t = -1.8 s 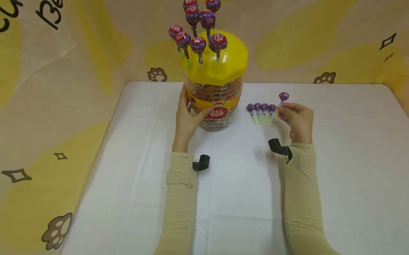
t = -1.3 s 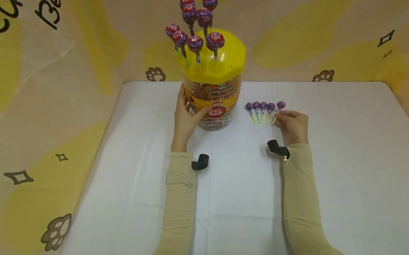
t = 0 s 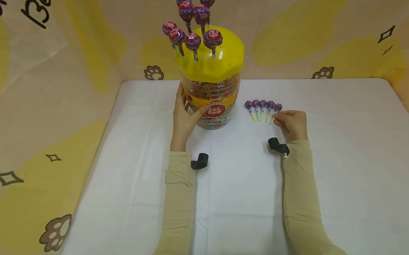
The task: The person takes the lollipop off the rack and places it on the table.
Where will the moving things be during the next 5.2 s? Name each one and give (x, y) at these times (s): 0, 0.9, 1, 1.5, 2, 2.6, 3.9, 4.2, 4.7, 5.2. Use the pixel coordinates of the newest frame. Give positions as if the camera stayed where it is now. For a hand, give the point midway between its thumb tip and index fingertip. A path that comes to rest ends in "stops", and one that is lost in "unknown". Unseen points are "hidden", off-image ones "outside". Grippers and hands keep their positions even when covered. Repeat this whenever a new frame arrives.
purple wrapped lollipop: (213, 42) (213, 42) (213, 42) (213, 42) (213, 42) (213, 42) (218, 36) (229, 33) (254, 47) (281, 68)
right hand: (274, 115) (276, 108) (275, 104) (268, 89) (243, 74) (219, 60) (214, 49) (220, 46) (244, 60) (270, 79)

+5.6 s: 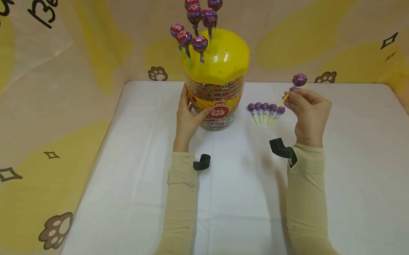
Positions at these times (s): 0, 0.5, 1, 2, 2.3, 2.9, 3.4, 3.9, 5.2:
purple wrapped lollipop: (298, 82) (299, 96) (294, 110) (288, 114) (288, 114) (291, 116) (287, 115) (286, 115) hidden
right hand: (287, 91) (290, 102) (286, 116) (283, 119) (281, 119) (290, 118) (290, 112) (291, 110) (231, 32)

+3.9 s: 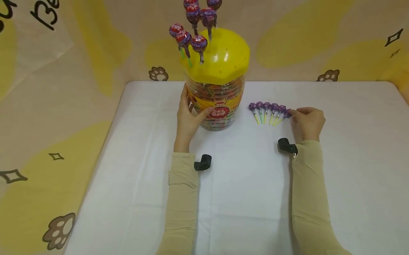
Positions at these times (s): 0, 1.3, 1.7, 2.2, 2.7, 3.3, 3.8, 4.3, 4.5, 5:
purple wrapped lollipop: (214, 4) (214, 4) (214, 4) (213, 5) outside (247, 11) (270, 47) (276, 80) (283, 90) (304, 109)
right hand: (293, 109) (231, 31) (217, 22) (213, 19) (221, 13) (236, 28) (260, 60) (269, 90) (276, 99) (295, 114)

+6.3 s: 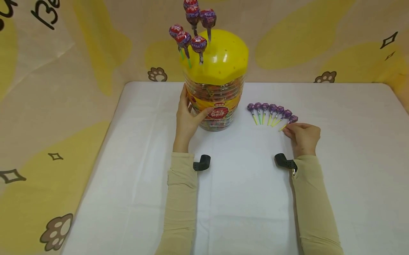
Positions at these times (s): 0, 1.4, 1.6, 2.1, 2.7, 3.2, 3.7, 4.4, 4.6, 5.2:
purple wrapped lollipop: (208, 22) (208, 22) (208, 22) (208, 22) (207, 23) (212, 18) (245, 16) (259, 96) (254, 108) (250, 128)
right hand: (286, 125) (257, 70) (242, 55) (216, 40) (208, 37) (210, 33) (235, 33) (255, 105) (253, 117) (252, 134)

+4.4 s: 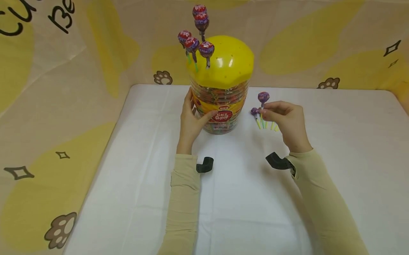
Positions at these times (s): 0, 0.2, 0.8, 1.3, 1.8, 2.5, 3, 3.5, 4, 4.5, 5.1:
purple wrapped lollipop: (263, 100) (259, 111) (254, 131) stops
purple wrapped lollipop: (206, 52) (206, 52) (206, 52) (206, 52) (206, 52) (206, 52) (206, 52) (206, 52) (206, 53) (207, 53) (217, 46)
right hand: (260, 108) (257, 120) (256, 138) (256, 138) (258, 139) (252, 113) (236, 94) (220, 73) (205, 65) (206, 63) (215, 60)

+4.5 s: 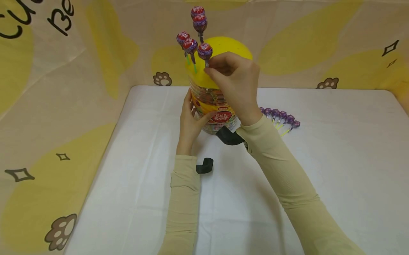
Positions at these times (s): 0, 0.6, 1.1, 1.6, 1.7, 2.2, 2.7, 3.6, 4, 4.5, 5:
purple wrapped lollipop: (205, 55) (216, 48) (246, 71) (257, 96) (257, 101) (261, 118) (262, 129) stops
right hand: (204, 64) (213, 61) (239, 83) (252, 107) (253, 112) (259, 126) (262, 137) (262, 138) (263, 136) (260, 123) (250, 102)

